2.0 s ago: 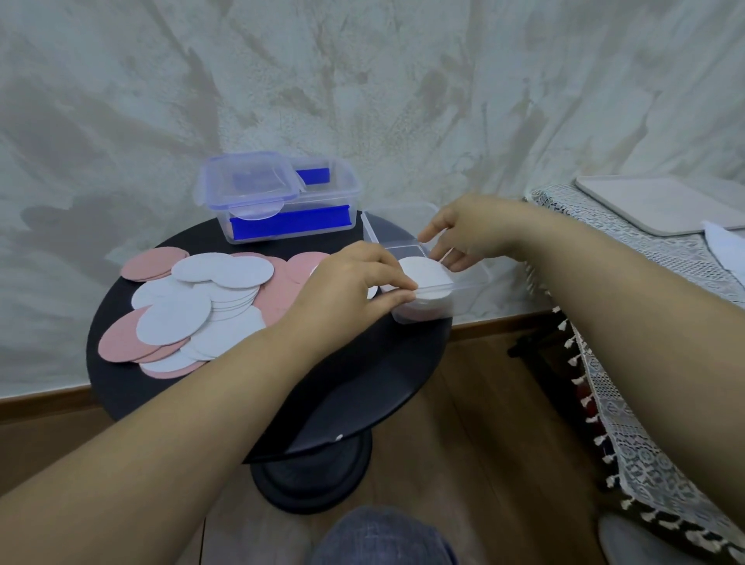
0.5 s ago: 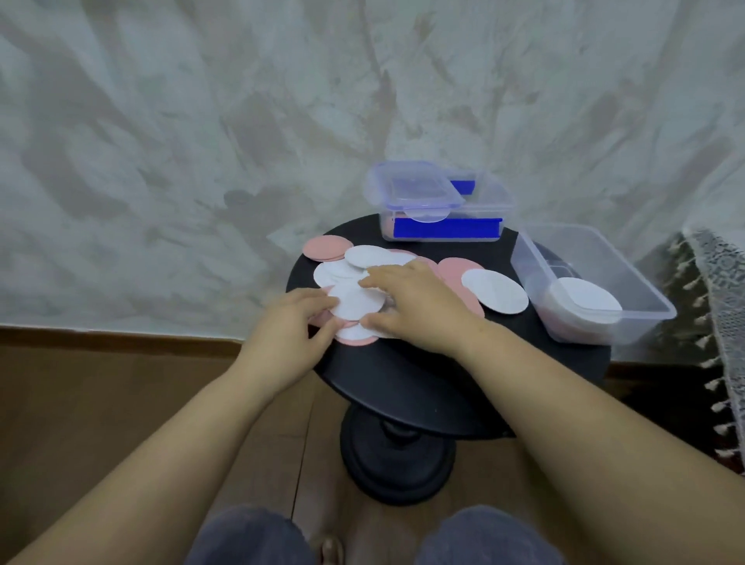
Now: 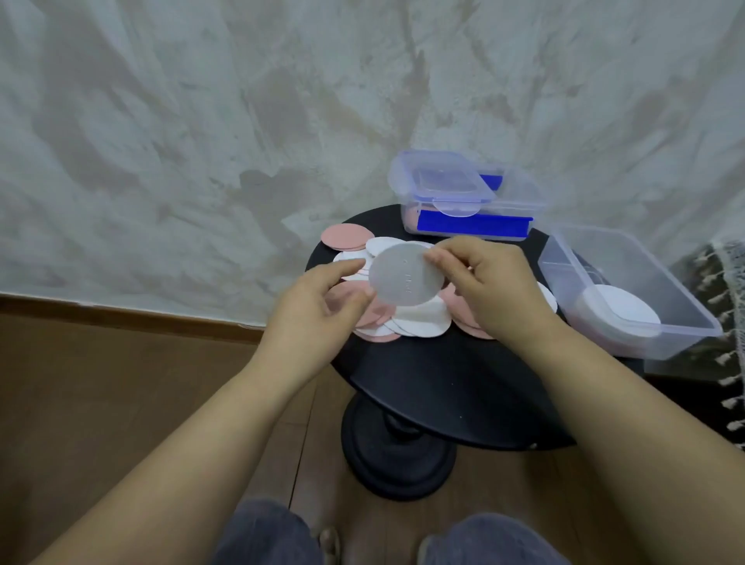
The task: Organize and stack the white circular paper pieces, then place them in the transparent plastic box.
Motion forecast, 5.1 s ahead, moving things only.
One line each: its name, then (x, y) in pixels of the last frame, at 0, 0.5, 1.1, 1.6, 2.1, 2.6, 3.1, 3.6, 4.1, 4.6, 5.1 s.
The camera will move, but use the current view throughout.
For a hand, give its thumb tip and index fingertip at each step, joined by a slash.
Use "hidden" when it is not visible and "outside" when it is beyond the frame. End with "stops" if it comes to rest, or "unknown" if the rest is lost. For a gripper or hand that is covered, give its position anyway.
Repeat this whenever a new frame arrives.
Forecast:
stack of white paper circles: (406, 274) (375, 295) (349, 308) (401, 330) (409, 342) (336, 324) (348, 329) (417, 359) (465, 361) (470, 352) (469, 349)
white paper circle: (423, 317) (426, 319) (447, 296) (446, 330) (407, 340) hidden hidden hidden hidden hidden hidden
white paper circle: hidden hidden (413, 321) (410, 319) (408, 318) (405, 316) (454, 354) (466, 351) (464, 354) hidden hidden
left hand: (375, 285)/(373, 257) (352, 289)/(365, 292) (327, 307)/(342, 302) (387, 320)/(412, 319) (389, 334)/(409, 323) (321, 314)/(329, 311) (331, 320)/(340, 316) (406, 349)/(424, 340) (441, 355)/(459, 322) (436, 344)/(444, 306) (435, 344)/(429, 307)
right hand: (429, 248)/(419, 261) (427, 342)/(422, 308) (473, 283)/(459, 288) (468, 329)/(482, 286) (442, 337)/(446, 325) (414, 326)/(413, 308) (473, 354)/(471, 347) (496, 352)/(503, 320) (492, 344)/(493, 307) (489, 346)/(486, 306) (492, 346)/(498, 298)

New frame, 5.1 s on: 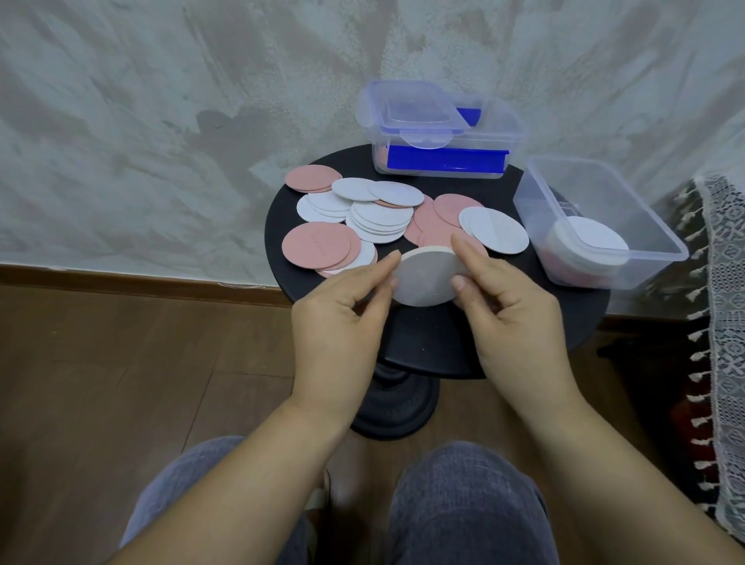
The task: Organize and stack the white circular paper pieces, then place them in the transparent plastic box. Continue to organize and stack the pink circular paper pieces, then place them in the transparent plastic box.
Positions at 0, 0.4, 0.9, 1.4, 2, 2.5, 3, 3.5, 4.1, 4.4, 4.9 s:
stack of white paper circles: (426, 276) (427, 281) (530, 254) (636, 221) (595, 237) stops
stack of pink paper circles: (317, 245) (317, 245) (317, 245) (317, 245) (317, 245) (317, 245) (317, 245) (316, 244) (296, 230) (237, 234) (256, 246)
pink paper circle: hidden hidden hidden hidden hidden hidden hidden (345, 250) (345, 250) (327, 247) (356, 216)
left hand: (397, 277)/(389, 238) (390, 281)/(388, 249) (482, 238)/(507, 208) (596, 252)/(594, 243) (596, 253)/(590, 246) (593, 248)/(594, 239) (471, 210)/(492, 208) (300, 236)/(282, 209) (277, 221)/(271, 223) (226, 236)/(208, 241) (240, 247)/(247, 234)
right hand: (455, 276)/(461, 225) (463, 280)/(462, 231) (552, 248)/(558, 224) (654, 209)/(643, 195) (615, 213)/(595, 205) (641, 210)/(598, 206) (566, 162)/(548, 153) (363, 244)/(362, 240) (359, 241)/(353, 224) (323, 257)/(343, 218) (371, 200)/(366, 192)

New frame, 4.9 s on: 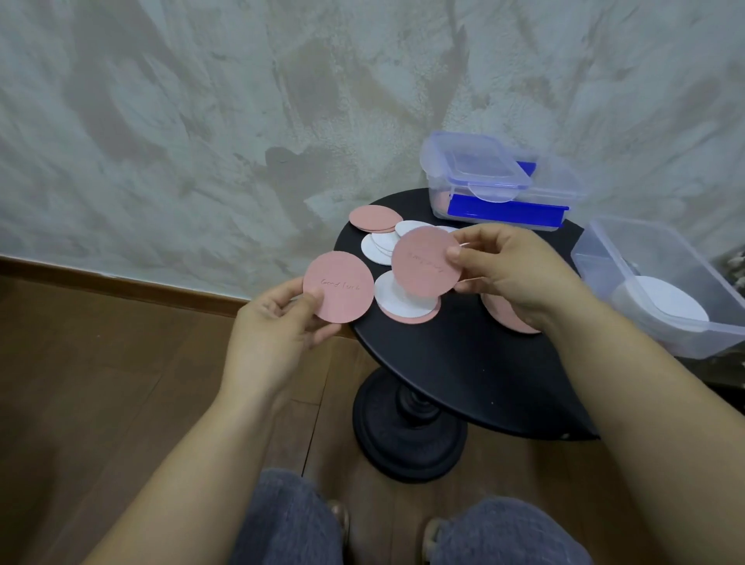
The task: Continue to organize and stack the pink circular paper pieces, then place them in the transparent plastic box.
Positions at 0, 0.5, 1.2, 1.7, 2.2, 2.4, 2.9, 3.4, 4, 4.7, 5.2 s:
stack of pink paper circles: (339, 287) (375, 292) (399, 263) (379, 273) (375, 276) (381, 297) (394, 323) (477, 337) (486, 328) (491, 336) (498, 340)
pink paper circle: (426, 262) (374, 292) hidden hidden hidden hidden hidden hidden hidden hidden hidden
pink paper circle: (412, 318) (412, 318) (412, 318) (417, 319) (435, 367) (434, 383) (485, 351) (488, 332) hidden hidden hidden
left hand: (318, 285)/(328, 273) (357, 285)/(368, 276) (372, 254)/(370, 258) (358, 265)/(352, 273) (354, 265)/(357, 271) (359, 284)/(376, 289) (371, 316)/(380, 311) (459, 341)/(479, 323) (446, 328)/(453, 276) (455, 330)/(460, 296) (458, 331)/(471, 304)
right hand: (444, 249)/(440, 242) (410, 268)/(414, 263) (437, 314)/(424, 282) (445, 346)/(436, 315) (445, 420)/(445, 368) (448, 404)/(450, 387) (510, 348)/(516, 320) (498, 322)/(514, 277) (511, 327)/(505, 275) (517, 327)/(522, 286) (520, 332)/(524, 312)

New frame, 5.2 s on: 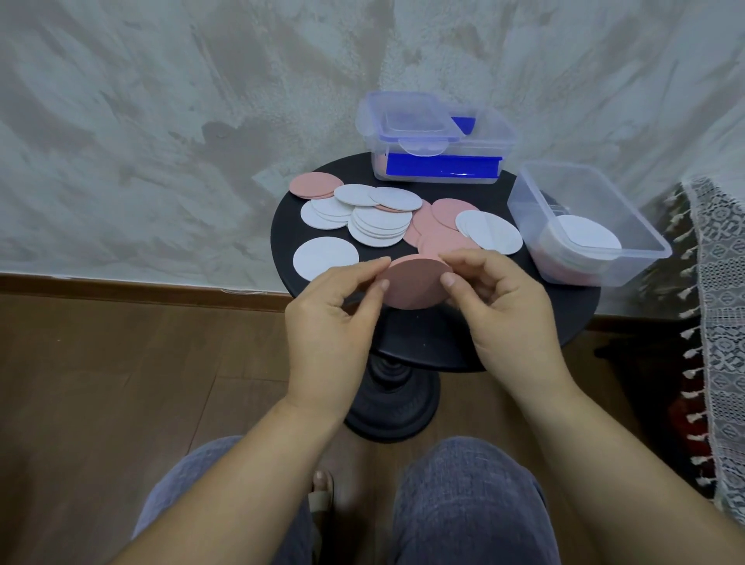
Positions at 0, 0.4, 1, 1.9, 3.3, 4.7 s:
stack of pink paper circles: (414, 282) (512, 255) (632, 210) (590, 233) stops
stack of pink paper circles: hidden hidden hidden (429, 233) (429, 233) (380, 262)
left hand: (384, 280)/(389, 251) (473, 246)/(495, 208) (575, 251)/(574, 244) (578, 251)/(574, 246) (418, 219)/(421, 242) (360, 241)/(378, 242)
right hand: (441, 275)/(437, 253) (533, 244)/(535, 218) (648, 195)/(639, 182) (626, 207)/(586, 203) (479, 238)/(469, 239) (497, 212)/(488, 216)

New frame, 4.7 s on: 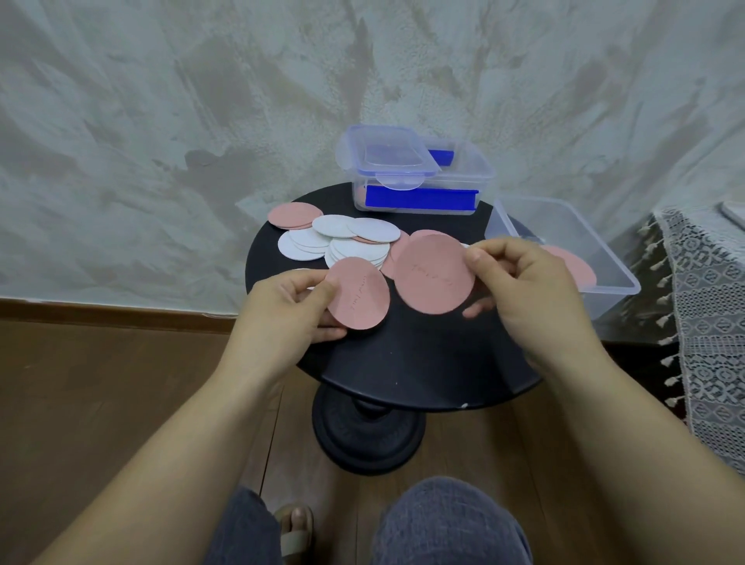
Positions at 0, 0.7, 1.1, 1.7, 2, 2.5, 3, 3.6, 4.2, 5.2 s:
stack of pink paper circles: (356, 294) (370, 292) (339, 293) (367, 311) (415, 308) (409, 308) (404, 311) (403, 311) (593, 234) (563, 265)
pink paper circle: (434, 274) (374, 288) hidden hidden hidden hidden hidden hidden hidden hidden
pink paper circle: (430, 289) (430, 289) (417, 279) (426, 305) (423, 302) hidden hidden hidden hidden hidden
left hand: (333, 276)/(351, 276) (342, 276)/(365, 281) (313, 274)/(332, 277) (346, 290)/(367, 298) (388, 297)/(412, 292) (388, 302)/(398, 276) (370, 309)/(375, 276) (369, 312)/(367, 282) (524, 255)/(529, 238) (543, 287)/(543, 283)
right hand: (468, 249)/(459, 253) (444, 263)/(434, 258) (411, 295)/(425, 285) (440, 302)/(451, 257) (441, 285)/(444, 259) (433, 296)/(435, 258) (437, 302)/(430, 261) (435, 306)/(433, 266) (627, 225)/(619, 195) (577, 259)/(563, 249)

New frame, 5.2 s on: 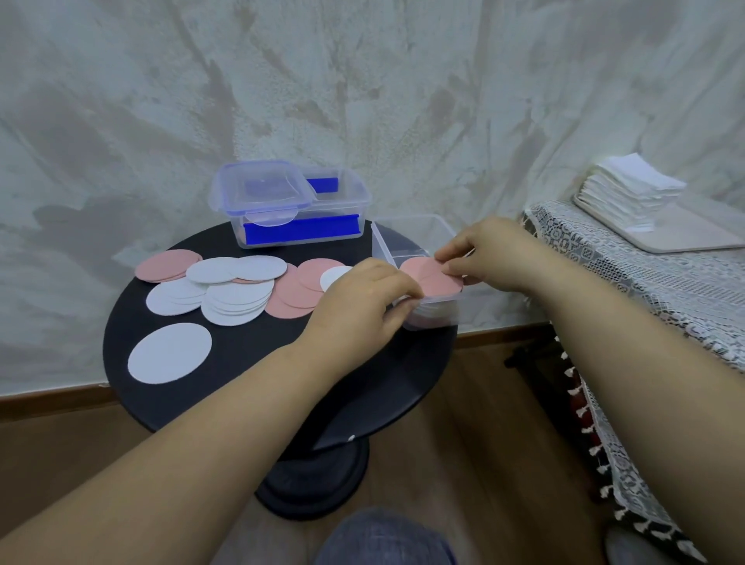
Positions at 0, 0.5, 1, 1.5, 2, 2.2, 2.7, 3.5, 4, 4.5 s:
pink paper circle: (317, 274) (317, 274) (317, 274) (317, 274) (300, 298) (299, 314) (316, 317) (286, 283) (253, 315) (207, 310)
pink paper circle: (296, 291) (296, 291) (296, 291) (296, 291) (296, 291) (296, 291) (296, 291) (296, 291) (319, 333) (303, 290)
left hand: (412, 302)/(414, 298) (412, 304)/(416, 297) (299, 285)/(310, 273) (258, 333)/(266, 305) (282, 347)/(291, 316) (275, 360)/(286, 334) (304, 344)/(267, 327) (240, 290)/(257, 290) (219, 328)/(195, 302) (174, 316)/(171, 300)
right hand: (445, 268)/(434, 260) (466, 256)/(442, 248) (373, 243)/(349, 238) (296, 318)/(286, 305) (292, 316)/(285, 289) (293, 327)/(283, 292) (305, 325)/(294, 293) (303, 254)/(298, 279) (296, 343)/(297, 311) (307, 274)/(298, 262)

